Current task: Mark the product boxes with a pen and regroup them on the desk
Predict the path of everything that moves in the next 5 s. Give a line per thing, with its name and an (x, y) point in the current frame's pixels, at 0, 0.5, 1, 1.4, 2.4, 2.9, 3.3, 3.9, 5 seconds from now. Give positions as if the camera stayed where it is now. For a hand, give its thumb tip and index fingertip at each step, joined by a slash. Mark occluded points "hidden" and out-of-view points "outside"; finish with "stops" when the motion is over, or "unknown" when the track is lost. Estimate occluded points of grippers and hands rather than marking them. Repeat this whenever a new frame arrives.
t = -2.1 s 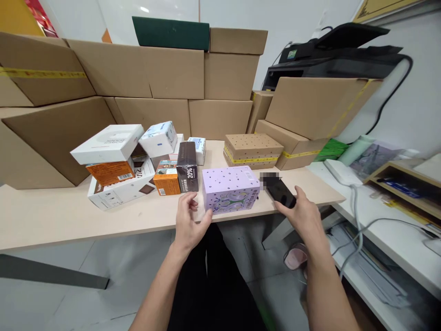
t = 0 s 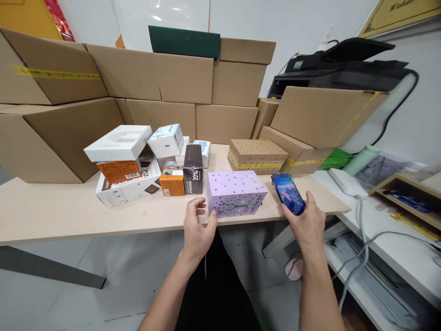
purple patterned box: (236, 193) (236, 192) (234, 194) (235, 147) (211, 138) (209, 138) (202, 135) (196, 132) (202, 134)
left hand: (212, 211)/(205, 200) (220, 210)/(210, 187) (213, 204)/(209, 190) (212, 207)/(210, 193) (212, 209)/(213, 198) (212, 208)/(215, 200) (214, 211)/(217, 204) (215, 211)/(219, 206) (247, 163)/(240, 152)
right hand: (283, 203)/(308, 191) (278, 198)/(288, 184) (251, 205)/(253, 175) (242, 158)/(260, 139) (237, 156)/(243, 155) (214, 139)/(221, 131) (199, 127)/(207, 124) (190, 131)/(200, 127) (273, 149)/(283, 147)

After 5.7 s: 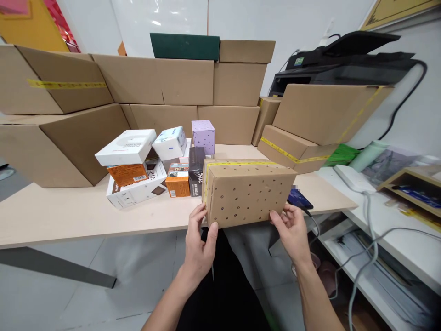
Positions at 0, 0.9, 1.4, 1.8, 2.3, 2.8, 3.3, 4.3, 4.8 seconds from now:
dotted brown cardboard box with yellow tape: (248, 192) (262, 189) (255, 199) (253, 198) (253, 195) (258, 196) (250, 187) (256, 188) (255, 188)
black pen: hidden hidden hidden hidden hidden (276, 164) (306, 170) (298, 147) (293, 146)
left hand: (213, 226)/(208, 211) (222, 226)/(216, 201) (212, 225)/(207, 207) (219, 222)/(209, 197) (223, 219)/(219, 201) (225, 221)/(223, 205) (226, 220)/(222, 216) (225, 216)/(223, 222) (225, 216)/(223, 221)
right hand: (271, 212)/(279, 207) (326, 213)/(303, 200) (303, 219)/(286, 212) (301, 221)/(281, 213) (272, 179)/(272, 179) (276, 182)/(279, 182) (279, 174)/(281, 173) (272, 152)/(271, 160) (270, 151)/(268, 161)

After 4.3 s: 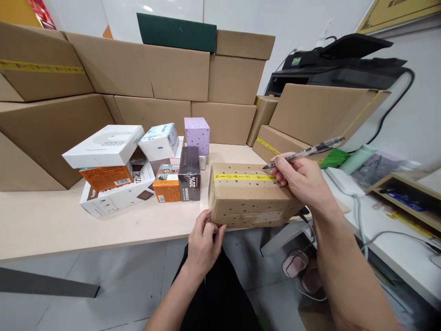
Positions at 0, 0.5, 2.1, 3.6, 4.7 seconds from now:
black smartphone: hidden hidden (294, 201) (295, 181) (305, 192)
right hand: (274, 156)/(271, 165) (271, 156)/(268, 166) (281, 202)/(286, 195) (284, 200)/(293, 183) (298, 200)/(312, 187)

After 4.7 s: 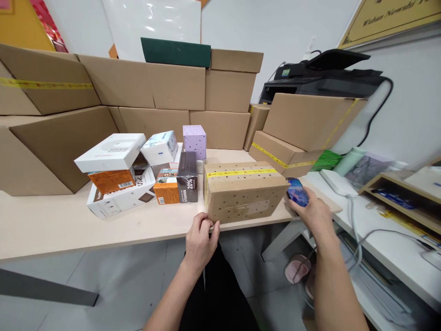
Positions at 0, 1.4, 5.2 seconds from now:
black smartphone: (297, 192) (282, 196) (282, 196)
dotted brown cardboard box with yellow tape: (244, 191) (266, 136) (251, 154)
dark shrink-wrapped product box: (187, 177) (187, 177) (220, 185)
left hand: (215, 222)/(213, 227) (214, 223)/(213, 222) (192, 195)/(196, 190)
right hand: (291, 200)/(304, 188) (289, 153)/(313, 132) (247, 175)/(238, 176)

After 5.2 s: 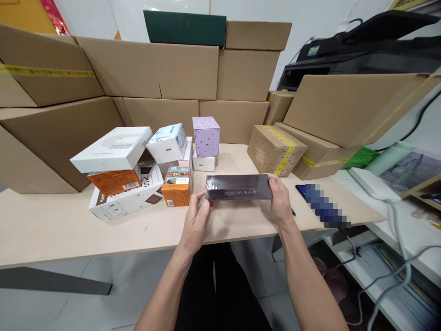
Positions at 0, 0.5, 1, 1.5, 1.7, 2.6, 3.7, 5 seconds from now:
black smartphone: (321, 205) (321, 205) (321, 205) (321, 205) (321, 205) (321, 205) (321, 205) (313, 200)
black pen: (292, 211) (292, 211) (292, 211) (285, 201) (284, 199) (312, 178) (276, 209) (276, 209)
dark shrink-wrapped product box: (238, 188) (231, 193) (236, 196) (240, 199) stops
left hand: (205, 200)/(208, 193) (213, 201)/(207, 203) (217, 215)/(205, 195) (220, 219)/(204, 185) (219, 220)/(206, 185) (218, 221)/(209, 186) (216, 218)/(206, 193) (217, 214)/(207, 193)
right hand: (272, 177)/(259, 177) (255, 188)/(255, 179) (264, 187)/(265, 179) (280, 184)/(271, 182) (276, 196)/(280, 196) (284, 174)/(277, 179) (268, 200)/(270, 202) (304, 205)/(324, 196)

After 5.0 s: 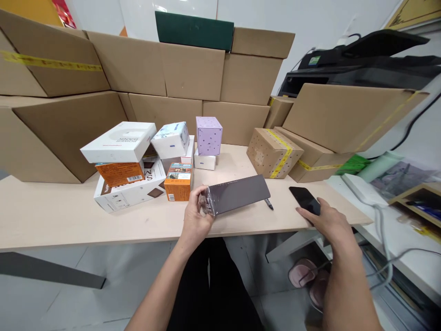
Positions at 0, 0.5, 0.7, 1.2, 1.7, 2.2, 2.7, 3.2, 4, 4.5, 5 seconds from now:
purple patterned box: (209, 136) (209, 136) (209, 136) (209, 136) (209, 136) (209, 136) (209, 136) (209, 136) (206, 135) (237, 163) (227, 185)
black smartphone: (307, 201) (300, 197) (298, 199) (296, 204) (302, 199) (304, 202) (311, 207) stops
dark shrink-wrapped product box: (238, 195) (240, 194) (241, 194) (240, 195) (240, 195) (240, 195) (242, 200) (257, 153) (252, 150) stops
left hand: (217, 209)/(209, 189) (217, 207)/(208, 188) (218, 207)/(208, 188) (218, 208)/(208, 188) (216, 209)/(208, 188) (217, 208)/(208, 188) (219, 209)/(208, 188) (214, 208)/(206, 187) (213, 206)/(212, 193) (214, 197)/(206, 182) (212, 197)/(200, 181)
right hand: (298, 205)/(318, 198) (296, 208)/(311, 191) (292, 211)/(302, 196) (283, 220)/(297, 206) (289, 215)/(306, 199) (300, 208)/(314, 195) (266, 212)/(272, 177) (263, 161)/(279, 144) (194, 135)/(208, 122) (255, 173)/(251, 166) unknown

